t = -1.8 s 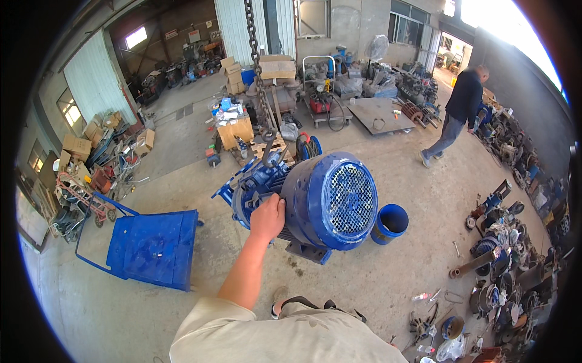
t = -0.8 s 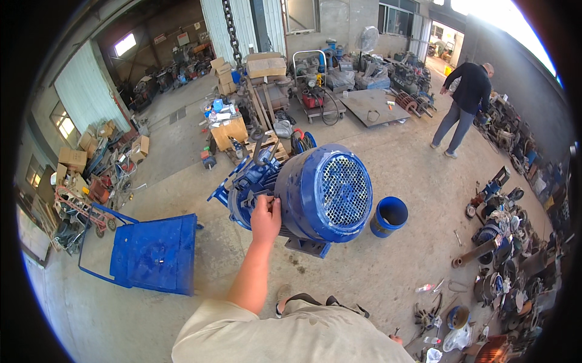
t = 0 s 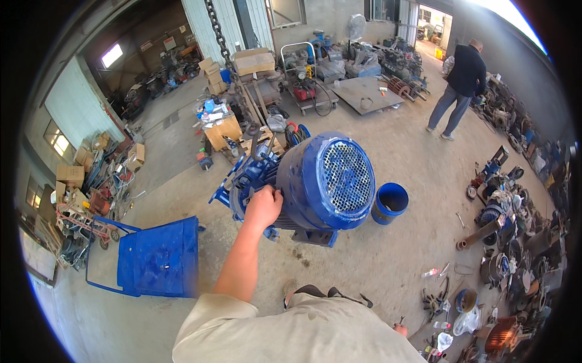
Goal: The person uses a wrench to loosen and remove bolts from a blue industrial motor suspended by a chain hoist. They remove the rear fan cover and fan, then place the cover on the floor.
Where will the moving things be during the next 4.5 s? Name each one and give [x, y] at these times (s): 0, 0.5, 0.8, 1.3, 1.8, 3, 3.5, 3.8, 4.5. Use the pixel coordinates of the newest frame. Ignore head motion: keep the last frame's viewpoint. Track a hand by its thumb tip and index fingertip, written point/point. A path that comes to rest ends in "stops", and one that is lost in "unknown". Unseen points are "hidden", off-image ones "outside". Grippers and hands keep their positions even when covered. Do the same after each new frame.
blue motor fan cover: [326, 181] [326, 181] [326, 181] [327, 182] [330, 184] [355, 285] [314, 302] [295, 302] [288, 301]
small metal wrench: [401, 321] [405, 319] [402, 292] [402, 257] [397, 209] [405, 318] [368, 250] [341, 221] hidden
small dark bolts: [275, 192] [266, 219] [267, 237] [273, 199] [269, 198] hidden hidden hidden hidden
left hand: [279, 191]/[273, 196] [264, 215]/[269, 216] [264, 221]/[270, 231] [284, 195]/[280, 194] [287, 193]/[282, 189] [365, 294]/[353, 298] [323, 307]/[316, 311] [308, 311]/[302, 314] [296, 304]/[291, 310]
right hand: [396, 323]/[396, 327] [400, 316]/[396, 324] [399, 287]/[392, 294] [380, 192]/[370, 200] [390, 202]/[379, 204] [398, 311]/[393, 310] [361, 257]/[357, 217] [345, 236]/[328, 185] [332, 191]/[358, 206]

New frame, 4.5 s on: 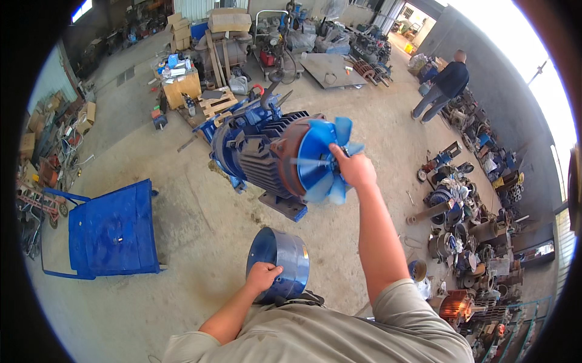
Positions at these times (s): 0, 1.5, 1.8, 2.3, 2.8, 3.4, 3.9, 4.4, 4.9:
blue motor fan cover: [278, 265] [263, 263] [268, 259] [270, 254] [256, 259] [245, 263] [246, 263] [246, 267] [252, 263]
blue cooling fan: [329, 161] [328, 162] [331, 159] [332, 156] [333, 155] [329, 158] [330, 163] [329, 165] [322, 182]
small metal wrench: hidden hidden hidden [372, 175] hidden hidden hidden hidden [378, 190]
left hand: [281, 268]/[275, 275] [269, 257]/[265, 269] [277, 250]/[272, 261] [279, 247]/[273, 261] [263, 255]/[260, 268] [246, 261]/[245, 272] [248, 261]/[247, 271] [250, 263]/[249, 273] [255, 254]/[253, 263]
right hand: [332, 151]/[349, 169] [343, 186]/[334, 141] [329, 174]/[346, 148] [353, 180]/[366, 175] [341, 167]/[350, 126] [351, 186]/[334, 144] [353, 188]/[343, 136] [332, 179]/[359, 166] [364, 188]/[363, 196]

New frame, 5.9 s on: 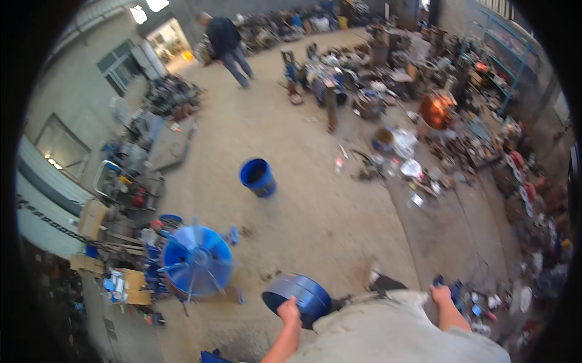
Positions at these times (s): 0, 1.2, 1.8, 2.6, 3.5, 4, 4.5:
blue motor fan cover: [297, 299] [365, 175] [287, 132] [227, 119] [185, 98] [173, 104] [155, 106]
small metal wrench: hidden [413, 180] [373, 120] [289, 92] [246, 74] [234, 77] [219, 85]
left hand: [293, 297]/[296, 303] [350, 163]/[354, 170] [275, 130]/[278, 133] [215, 120]/[218, 122] [178, 100]/[179, 101] [168, 106]/[169, 106] [148, 108]/[149, 107]
right hand: [431, 287]/[435, 292] [407, 184]/[407, 188] [378, 108]/[358, 112] [289, 88]/[298, 91] [242, 78]/[248, 78] [232, 80]/[234, 81] [216, 89]/[219, 88]

